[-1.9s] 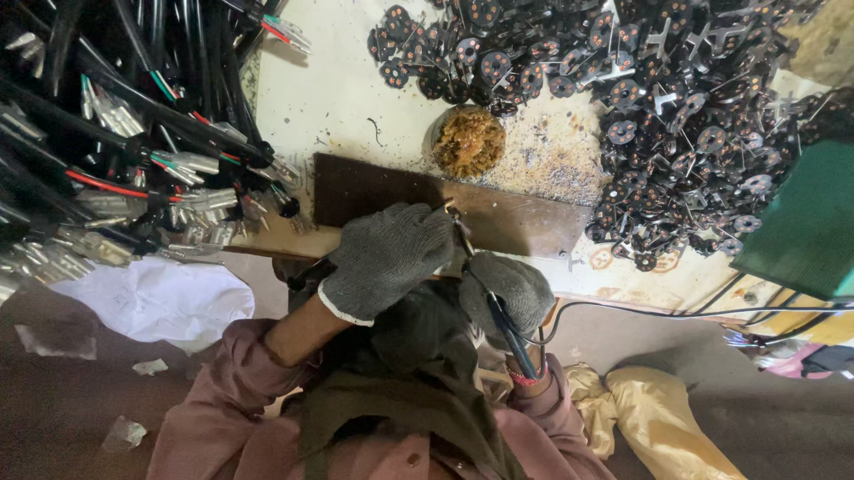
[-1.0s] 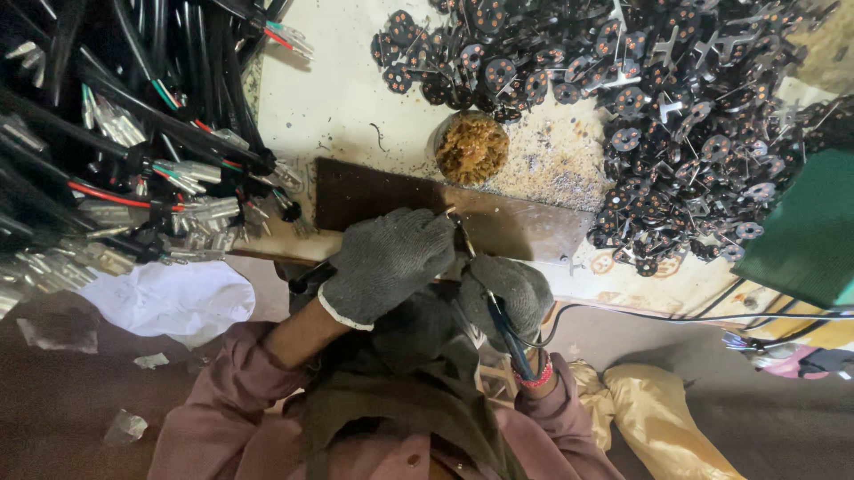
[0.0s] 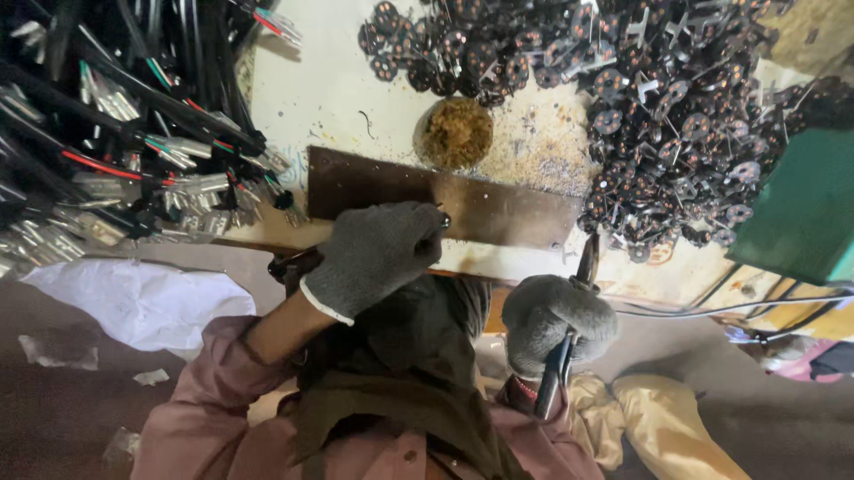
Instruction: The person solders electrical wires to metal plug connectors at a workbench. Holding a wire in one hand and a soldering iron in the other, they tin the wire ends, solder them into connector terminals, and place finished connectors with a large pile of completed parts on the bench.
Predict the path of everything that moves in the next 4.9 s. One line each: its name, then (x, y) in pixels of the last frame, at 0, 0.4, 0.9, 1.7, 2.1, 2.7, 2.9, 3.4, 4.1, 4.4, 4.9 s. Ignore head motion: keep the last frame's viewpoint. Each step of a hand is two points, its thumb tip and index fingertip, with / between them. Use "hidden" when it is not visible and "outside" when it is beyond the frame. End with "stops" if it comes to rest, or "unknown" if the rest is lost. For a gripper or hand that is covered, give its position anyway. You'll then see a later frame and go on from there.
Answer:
soldering iron with blue handle: (568, 331) (481, 262) (475, 297) (507, 279) (508, 274) (530, 280) (511, 279) (483, 276) (480, 272) stops
black cable with red and green wires: (306, 257) (311, 257) (312, 266) (354, 255) (360, 253) (325, 190) (356, 178) (368, 277) (376, 258) (364, 243) (364, 225)
round black connector with metal bracket: (442, 220) (444, 216) (446, 211) (435, 200) (438, 201) (342, 81) (390, 68) (437, 223) (451, 230) (443, 222) (434, 220)
left hand: (433, 237)/(433, 232) (444, 246)/(432, 228) (440, 225)/(429, 216) (412, 251)/(419, 234) (424, 252)/(423, 235) (385, 168)/(381, 157) (421, 147)/(415, 137) (425, 278)/(422, 260) (430, 255)/(436, 238) (427, 232)/(422, 221) (424, 203)/(417, 192)
right hand: (500, 255)/(533, 248) (455, 226)/(487, 219) (435, 271)/(460, 256) (461, 257)/(494, 233) (460, 251)/(481, 225) (483, 249)/(532, 241) (469, 247)/(495, 239) (449, 246)/(466, 232) (450, 246)/(470, 220) (441, 242)/(460, 217) (439, 236)/(463, 212)

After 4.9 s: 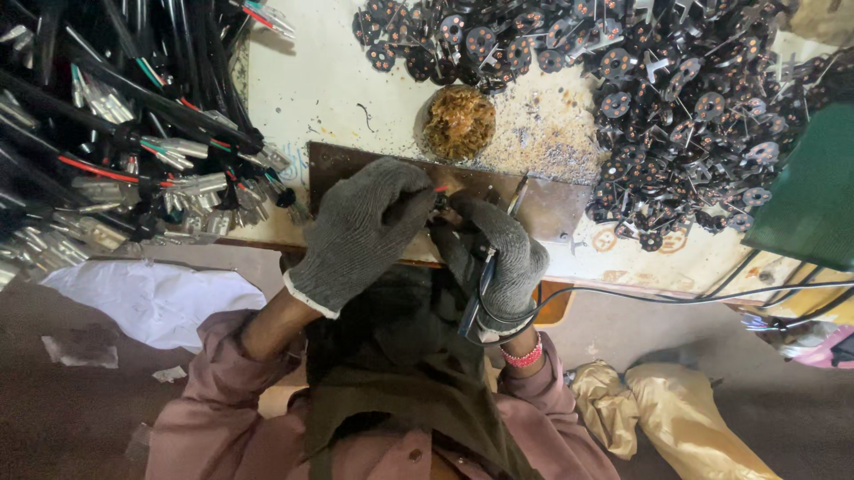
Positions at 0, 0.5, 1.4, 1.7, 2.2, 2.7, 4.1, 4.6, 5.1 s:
soldering iron with blue handle: (490, 260) (488, 263) (520, 266) (520, 265) (475, 260) (479, 255) (484, 294) (493, 292) (486, 294)
black cable with red and green wires: (367, 220) (361, 234) (373, 255) (373, 252) (365, 247) (353, 241) (309, 257) stops
left hand: (428, 196)/(420, 185) (412, 219)/(407, 203) (434, 251)/(432, 241) (435, 247)/(434, 235) (411, 230)/(409, 221) (424, 219)/(417, 210) (429, 233)/(425, 215) stops
right hand: (444, 229)/(468, 204) (436, 239)/(463, 216) (459, 255)/(507, 221) (463, 247)/(501, 223) (440, 240)/(454, 225) (438, 231)/(460, 208) (456, 270)/(470, 265) (471, 280)/(483, 255) (462, 265)/(473, 260)

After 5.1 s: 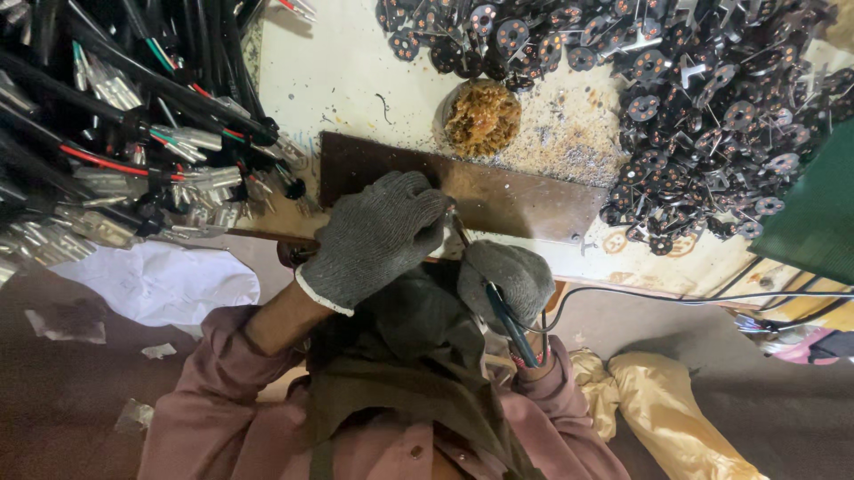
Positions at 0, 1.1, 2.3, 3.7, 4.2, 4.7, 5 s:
soldering iron with blue handle: (492, 291) (499, 297) (531, 262) (557, 294) (530, 269) (543, 263) (541, 256)
black cable with red and green wires: (312, 249) (312, 251) (303, 242) (316, 256) (357, 245) hidden hidden
round black connector with metal bracket: (450, 207) (451, 211) (426, 199) (460, 215) (423, 225) hidden hidden
left hand: (442, 229)/(439, 209) (438, 232)/(437, 213) (414, 213)/(408, 207) (446, 237)/(446, 220) (378, 254)/(383, 230) (501, 272)/(513, 220) outside
right hand: (468, 261)/(481, 256) (465, 267)/(481, 259) (507, 215)/(522, 212) (522, 247)/(532, 232) (505, 225)/(532, 226) (529, 226)/(536, 225) (521, 212)/(531, 205)

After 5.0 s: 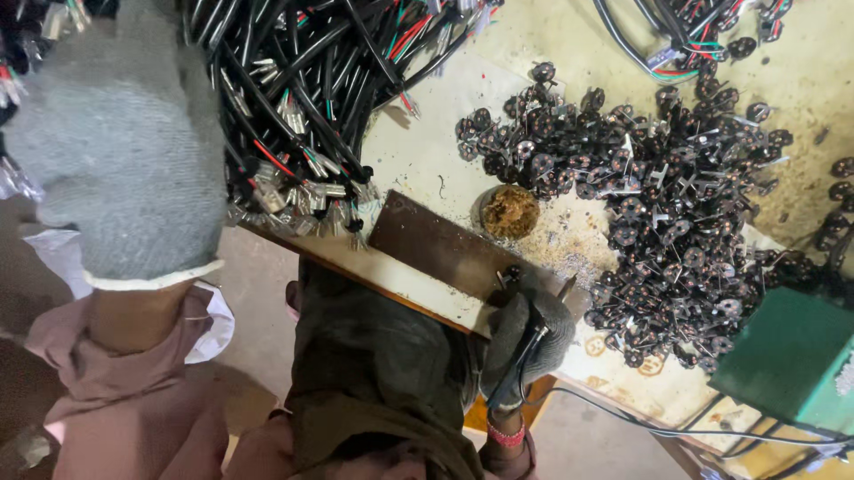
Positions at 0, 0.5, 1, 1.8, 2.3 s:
soldering iron with blue handle: (531, 344) (596, 378) (465, 362) (499, 372) (511, 355)
black cable with red and green wires: hidden (476, 336) (383, 219) (416, 321) (410, 318)
left hand: (159, 88)/(128, 28) (398, 357)/(431, 318) (368, 192)/(411, 211) (427, 342)/(424, 321) (437, 327)/(446, 306)
right hand: (521, 301)/(530, 298) (575, 336)/(585, 325) (424, 357)/(457, 316) (492, 320)/(493, 317) (467, 315)/(506, 305)

